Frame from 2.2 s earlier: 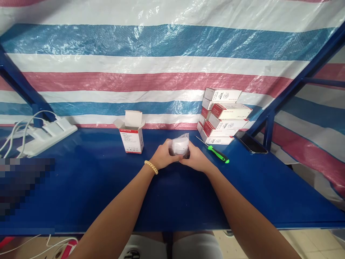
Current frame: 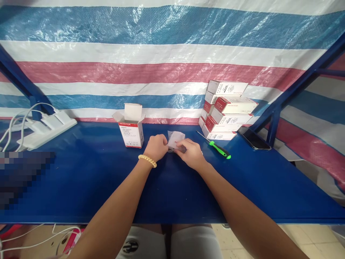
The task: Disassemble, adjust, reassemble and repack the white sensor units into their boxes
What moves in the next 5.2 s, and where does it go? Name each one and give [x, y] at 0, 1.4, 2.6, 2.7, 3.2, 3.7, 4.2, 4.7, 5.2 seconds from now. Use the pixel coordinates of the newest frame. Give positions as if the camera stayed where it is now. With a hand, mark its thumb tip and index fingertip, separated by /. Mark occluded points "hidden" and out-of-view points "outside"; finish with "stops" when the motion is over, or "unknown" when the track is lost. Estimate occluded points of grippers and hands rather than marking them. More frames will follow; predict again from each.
red and white detector box: [132, 131] [132, 131] [132, 131] [132, 131] [132, 131] [131, 123] [168, 141] [168, 141] [165, 133]
white sensor unit: [176, 142] [179, 139] [175, 150] [178, 153] [177, 153] [179, 150] [193, 138] hidden hidden
clear plastic bag: [176, 140] [179, 138] [176, 149] [178, 153] [177, 153] [178, 152] [193, 140] [183, 138] hidden
left hand: [165, 147]/[167, 146] [176, 145]/[176, 138] [171, 146]/[168, 150] [173, 149]/[169, 153] [161, 133]/[161, 132] [149, 126]/[115, 120] [170, 147]/[177, 132] [176, 146]/[178, 133] [173, 141]/[156, 118]
right hand: [176, 150]/[177, 148] [186, 137]/[190, 140] [180, 148]/[180, 147] [173, 155]/[179, 135] [171, 152]/[177, 139] [173, 149]/[180, 138] [192, 132]/[197, 127] [185, 135]/[182, 135] [195, 151]/[198, 146]

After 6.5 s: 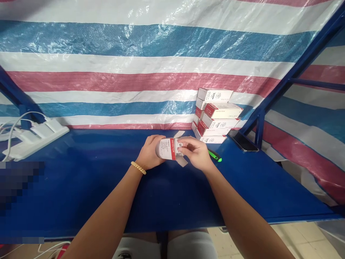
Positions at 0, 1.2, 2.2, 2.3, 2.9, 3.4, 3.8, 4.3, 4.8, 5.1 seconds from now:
red and white detector box: [168, 149] [171, 148] [173, 154] [172, 155] [175, 153] [173, 150] [191, 135] [220, 105] [224, 100] [224, 100]
left hand: [168, 157]/[165, 137] [176, 154]/[163, 138] [174, 151]/[169, 143] [167, 144]/[165, 138] [177, 159]/[169, 135] [171, 152]/[171, 148] [155, 133]/[164, 137] [158, 138]/[160, 142] [158, 144]/[155, 141] [146, 152]/[136, 141]
right hand: [178, 148]/[177, 141] [177, 145]/[176, 135] [183, 140]/[187, 144] [184, 141]/[185, 137] [178, 149]/[178, 143] [169, 171]/[174, 135] [185, 144]/[200, 122] [214, 100]/[227, 93] [210, 141]/[227, 130] [211, 159]/[223, 148]

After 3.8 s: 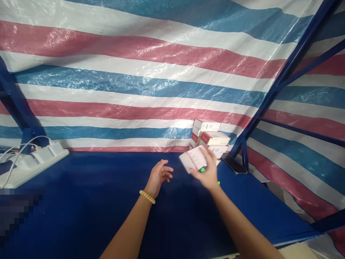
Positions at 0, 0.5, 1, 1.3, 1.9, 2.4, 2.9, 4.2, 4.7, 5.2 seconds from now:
red and white detector box: [193, 160] [214, 134] [216, 130] stops
left hand: [164, 158]/[169, 162] [165, 162]/[165, 166] [163, 168]/[160, 165] [152, 176]/[142, 165] [110, 223]/[94, 204] [98, 238]/[94, 221] [101, 242]/[92, 239] [105, 244]/[93, 248] [114, 234]/[94, 250] [144, 186]/[137, 195]
right hand: [189, 168]/[200, 149] [208, 130]/[218, 125] [209, 165]/[222, 155] [211, 182]/[220, 171] [219, 213]/[220, 199] [222, 217]/[223, 204] [227, 221]/[224, 208] [226, 220]/[223, 207] [226, 210]/[225, 204] [219, 130]/[240, 123]

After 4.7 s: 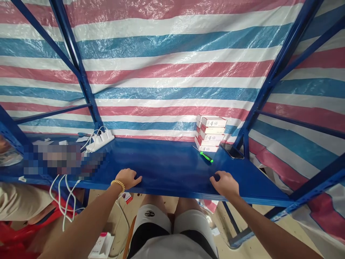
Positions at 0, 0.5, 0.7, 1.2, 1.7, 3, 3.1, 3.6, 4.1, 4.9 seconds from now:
red and white detector box: [214, 122] [214, 122] [213, 123] [213, 123] [183, 144] [179, 150] stops
left hand: [142, 175]/[132, 181] [158, 156]/[154, 162] [162, 154]/[159, 159] [166, 148]/[159, 152] [175, 142]/[171, 138] [176, 157]/[174, 144] [175, 157]/[173, 144] [175, 156]/[173, 143] [174, 156]/[173, 144] [175, 157]/[173, 146]
right hand: [213, 176]/[215, 174] [210, 121]/[230, 115] [204, 118]/[225, 114] [206, 121]/[219, 119] [175, 151]/[184, 141] [185, 143]/[186, 147] [185, 143]/[186, 147] [185, 143]/[186, 147] [184, 144]/[185, 147] [189, 141]/[186, 147]

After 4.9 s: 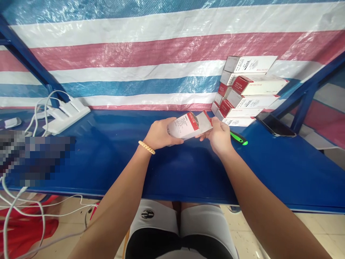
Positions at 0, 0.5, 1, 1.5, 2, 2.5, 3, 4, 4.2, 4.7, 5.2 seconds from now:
red and white detector box: [187, 126] [186, 123] [182, 128] [181, 126] [181, 129] [182, 133] [170, 122] [178, 130] [176, 129] [174, 128] [154, 112]
white sensor unit: hidden hidden hidden hidden hidden hidden hidden hidden hidden [191, 126] [204, 112]
clear plastic bag: hidden hidden hidden hidden hidden hidden hidden hidden hidden [192, 126] [202, 112]
small white mounting bracket: hidden hidden hidden hidden hidden hidden [216, 123] [220, 135] stops
left hand: [183, 141]/[179, 122] [178, 137]/[176, 116] [174, 135]/[178, 116] [179, 134]/[184, 119] [185, 137]/[186, 114] [188, 138]/[194, 124] [170, 131]/[177, 111] [181, 136]/[195, 124] [181, 137]/[196, 124] [179, 133]/[184, 116] [160, 118]/[148, 99]
right hand: [212, 112]/[202, 123] [210, 114]/[204, 116] [198, 132]/[190, 120] [192, 129]/[192, 131] [190, 133]/[190, 130] [191, 129]/[194, 134] [214, 120]/[222, 127] [191, 137]/[188, 140] [191, 135]/[186, 132] [197, 129]/[195, 129] [220, 112]/[222, 118]

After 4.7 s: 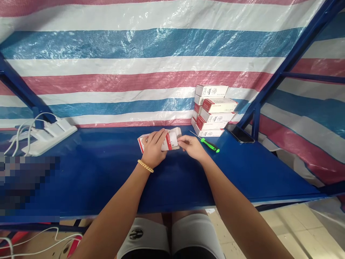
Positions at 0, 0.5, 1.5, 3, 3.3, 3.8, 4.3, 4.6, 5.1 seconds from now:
red and white detector box: [158, 142] [140, 129] [108, 135] stops
white sensor unit: [173, 140] [183, 127] [172, 147] [162, 136] [176, 139] [183, 130] [187, 130] [178, 138] [168, 139]
clear plastic bag: [175, 140] [180, 128] [172, 148] [160, 136] [152, 134] [150, 140] [133, 141] stops
left hand: [164, 147]/[167, 131] [147, 134]/[135, 119] [174, 150]/[172, 142] [161, 134]/[162, 129] [146, 129]/[149, 131] [148, 137]/[141, 126] [160, 145]/[155, 141] [148, 146]/[153, 138] [174, 148]/[164, 131]
right hand: [178, 141]/[177, 142] [194, 127]/[197, 132] [181, 135]/[182, 137] [172, 140]/[170, 144] [185, 129]/[183, 136] [189, 128]/[185, 129] [193, 127]/[188, 129] [174, 144]/[177, 135] [174, 137]/[175, 139]

